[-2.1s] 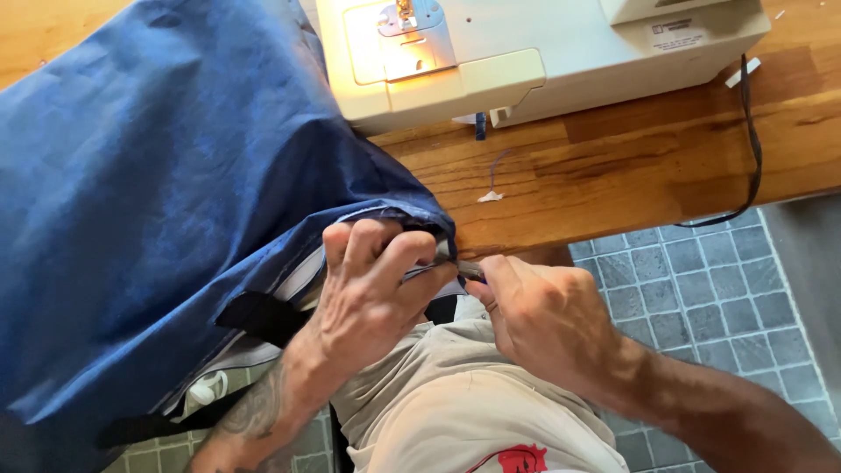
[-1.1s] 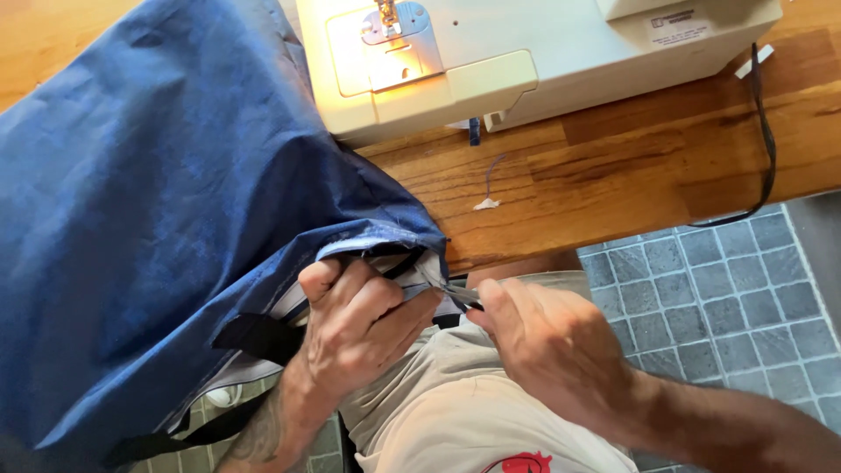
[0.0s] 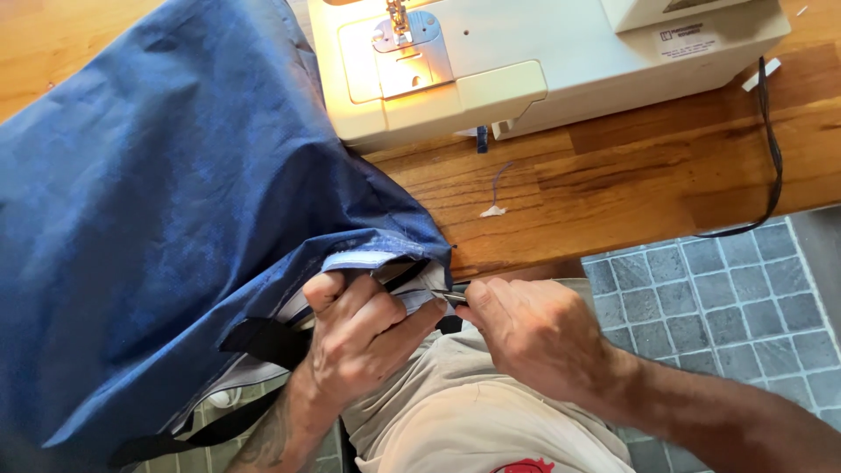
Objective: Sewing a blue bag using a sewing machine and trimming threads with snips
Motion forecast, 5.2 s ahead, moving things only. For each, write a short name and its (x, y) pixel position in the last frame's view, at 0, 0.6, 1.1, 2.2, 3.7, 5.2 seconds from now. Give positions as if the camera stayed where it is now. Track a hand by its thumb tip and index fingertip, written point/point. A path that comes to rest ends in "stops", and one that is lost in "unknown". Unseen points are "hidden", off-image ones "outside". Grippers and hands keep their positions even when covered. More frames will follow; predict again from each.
blue bag with black handles: (191, 223) (185, 229) (185, 234) (180, 255) (181, 248) (177, 254)
blue-handled thread snips: (457, 298) (454, 299) (450, 294) (596, 212) (511, 316) (470, 285)
left hand: (432, 311)/(444, 305) (433, 313)/(438, 307) (440, 312)/(439, 308) (447, 329)/(446, 296) (400, 309)/(420, 314) (400, 316)/(414, 298)
right hand: (456, 312)/(480, 311) (449, 314)/(471, 303) (447, 304)/(474, 309) (574, 202)/(587, 172) (464, 286)/(470, 273) (472, 304)/(477, 284)

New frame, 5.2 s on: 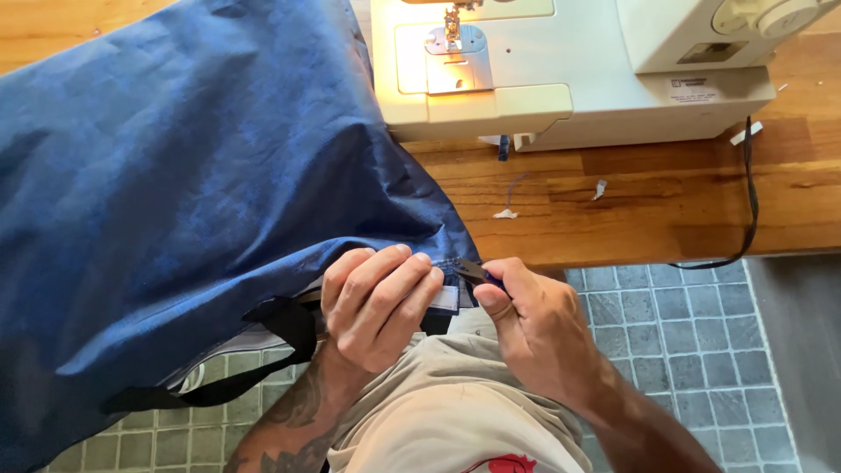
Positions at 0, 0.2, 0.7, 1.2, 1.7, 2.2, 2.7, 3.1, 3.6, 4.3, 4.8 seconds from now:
blue bag with black handles: (217, 204) (214, 206) (215, 205) (210, 203) (222, 203) (233, 198) (228, 202) (227, 208) (223, 209) (225, 212) (219, 217)
blue-handled thread snips: (482, 276) (482, 274) (515, 258) (507, 249) (513, 248) (520, 284) (484, 284) (495, 301) (491, 298) (485, 297) (509, 311)
left hand: (428, 284)/(440, 272) (426, 286)/(440, 273) (429, 272)/(434, 261) (434, 197)/(441, 206) (466, 286)/(455, 275) (459, 294)/(455, 288) (458, 295)/(456, 289) (494, 348)/(490, 367) (468, 296)/(464, 293) (468, 300)/(463, 281) (472, 310)/(464, 292)
right hand: (484, 291)/(487, 278) (482, 286)/(483, 282) (472, 268)/(483, 249) (481, 256)/(510, 280) (489, 255)/(515, 282) (514, 296)/(510, 270) (485, 296)/(489, 273) (494, 312)/(501, 289) (494, 309)/(491, 287) (488, 308)/(496, 289) (504, 324)/(514, 299)

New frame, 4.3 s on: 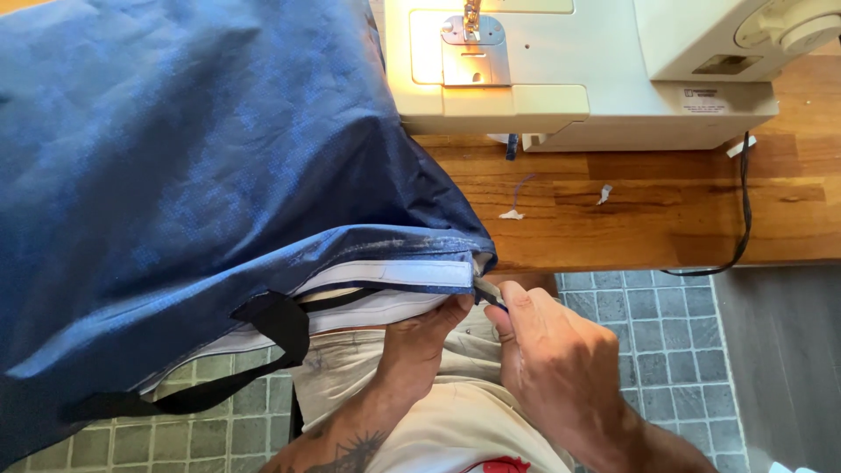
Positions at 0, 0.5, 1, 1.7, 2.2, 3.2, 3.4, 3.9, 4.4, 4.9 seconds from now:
blue bag with black handles: (217, 194) (213, 200) (211, 202) (213, 201) (220, 202) (225, 194) (234, 188) (204, 184) (218, 173) (251, 175)
blue-handled thread snips: (493, 296) (517, 310) (506, 317) (533, 305) (517, 298) (508, 288) (512, 279) (484, 227) (507, 246) (523, 316)
left hand: (469, 298)/(464, 278) (477, 308)/(468, 289) (476, 318)/(455, 287) (462, 303)/(466, 313) (468, 310)/(471, 316) (428, 299)/(485, 370) (500, 349)/(467, 316) (422, 264)/(423, 240) (435, 290)/(428, 276) (469, 331)/(474, 315)
right hand: (496, 307)/(505, 288) (513, 324)/(521, 298) (503, 329)/(509, 304) (502, 304)/(500, 312) (485, 301)/(486, 309) (487, 290)/(479, 278) (478, 286)/(478, 284) (450, 245)/(469, 266) (472, 260)/(467, 276) (485, 316)/(480, 331)

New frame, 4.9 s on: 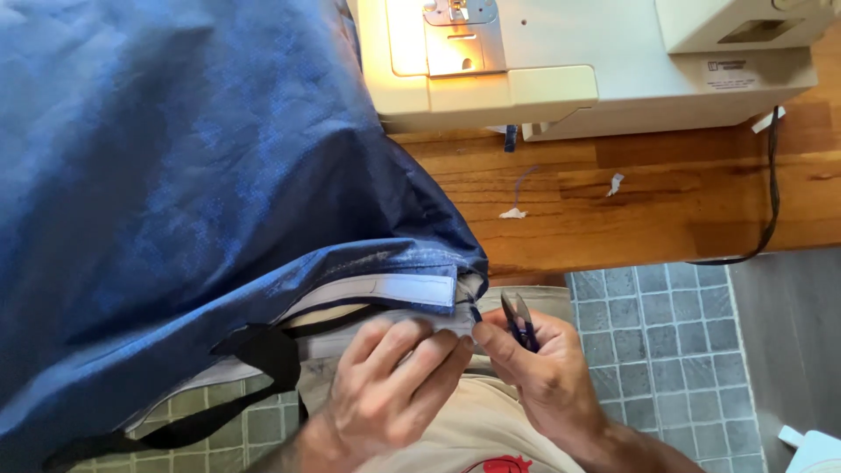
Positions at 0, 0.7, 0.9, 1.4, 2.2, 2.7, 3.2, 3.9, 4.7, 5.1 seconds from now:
blue bag with black handles: (204, 204) (143, 149) (113, 132) outside outside outside outside (72, 25) (83, 3) outside
blue-handled thread snips: (522, 327) (514, 295) (496, 250) (408, 151) (458, 77) (445, 107) (443, 116) (539, 48) (554, 12) (538, 34)
left hand: (459, 364)/(465, 341) (441, 254)/(465, 261) (436, 255)/(446, 209) (330, 44)/(288, 68) (441, 7)/outside outside (390, 33)/outside outside outside outside
right hand: (480, 330)/(477, 344) (468, 293)/(474, 311) (445, 255)/(453, 274) (362, 157)/(368, 179) (450, 77)/(463, 94) (472, 129)/(454, 48) (462, 122)/(443, 49) (544, 44)/(498, 29) outside outside/(487, 35)

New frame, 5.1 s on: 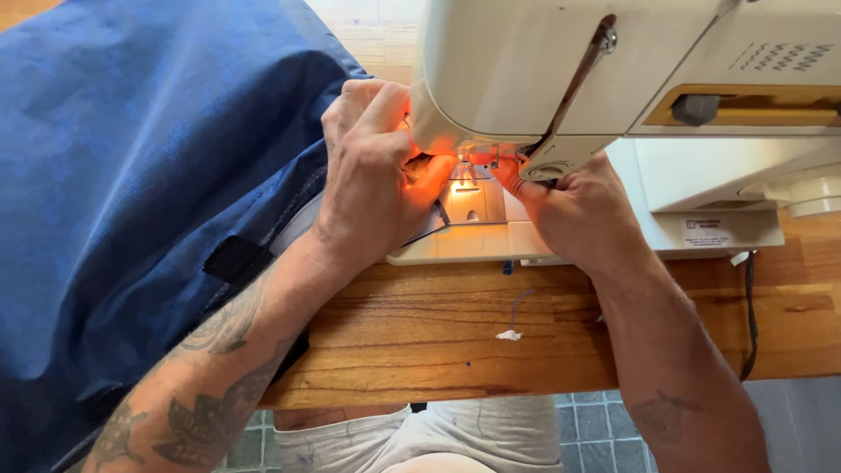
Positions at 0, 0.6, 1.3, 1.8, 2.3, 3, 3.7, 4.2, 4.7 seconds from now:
blue bag with black handles: (158, 181) (8, 269) (61, 240) (65, 249) (25, 269) (55, 232) (108, 180) (103, 163) (105, 164)
blue-handled thread snips: (540, 201) (519, 228) (555, 207) (566, 192) (567, 188) (534, 226) (453, 252) (453, 252) (546, 320)
left hand: (440, 152)/(419, 159) (428, 171)/(417, 156) (417, 163)/(425, 165) (459, 176)/(437, 151) (421, 180)/(425, 152) (397, 197)/(402, 143) (381, 195)/(396, 170) (404, 134)/(419, 104) (401, 118)/(413, 100)
right hand: (485, 164)/(494, 191) (490, 185)/(468, 162) (535, 180)/(505, 184) (537, 168)/(520, 174) (543, 168)/(516, 160) (501, 182)/(494, 185) (404, 291)/(454, 154) (433, 305)/(477, 184) (543, 341)/(549, 308)

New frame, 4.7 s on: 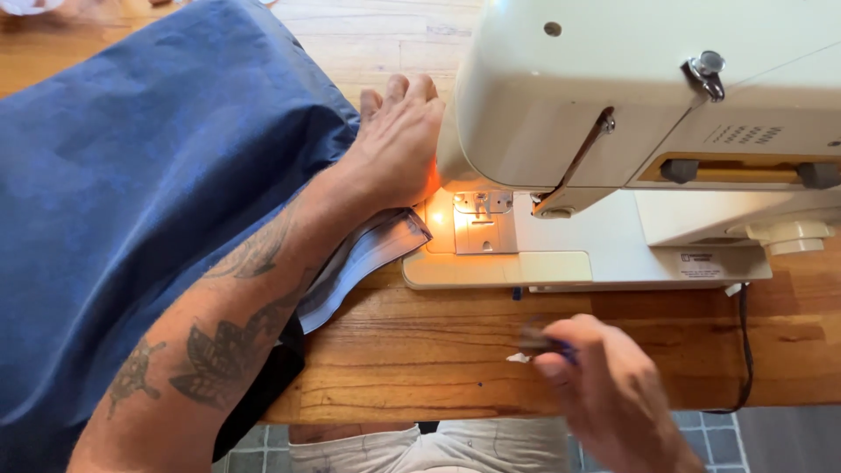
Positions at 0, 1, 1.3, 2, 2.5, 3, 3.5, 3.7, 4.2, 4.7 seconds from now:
blue bag with black handles: (158, 197) (108, 185) (149, 157) (225, 107) (223, 116) (216, 114) (207, 136) (215, 153) (235, 147) (244, 142)
blue-handled thread snips: (552, 346) (619, 341) (619, 341) (619, 341) (619, 341) (619, 341) (619, 341) (619, 341) hidden hidden
left hand: (419, 157)/(430, 141) (405, 171)/(371, 149) (441, 140)/(428, 131) (448, 140)/(441, 128) (459, 145)/(459, 132) (461, 127)/(463, 119) (456, 119)/(495, 70) (441, 222)/(434, 229) (464, 255)/(476, 213) (464, 250)/(473, 213)
right hand: (550, 365)/(555, 334) (394, 307)/(421, 217) (401, 300)/(453, 207) (445, 290)/(496, 211) (446, 297)/(487, 217) (420, 309)/(485, 204) (417, 311)/(490, 200) (423, 309)/(493, 206) (449, 309)/(486, 206) (475, 296)/(491, 218)

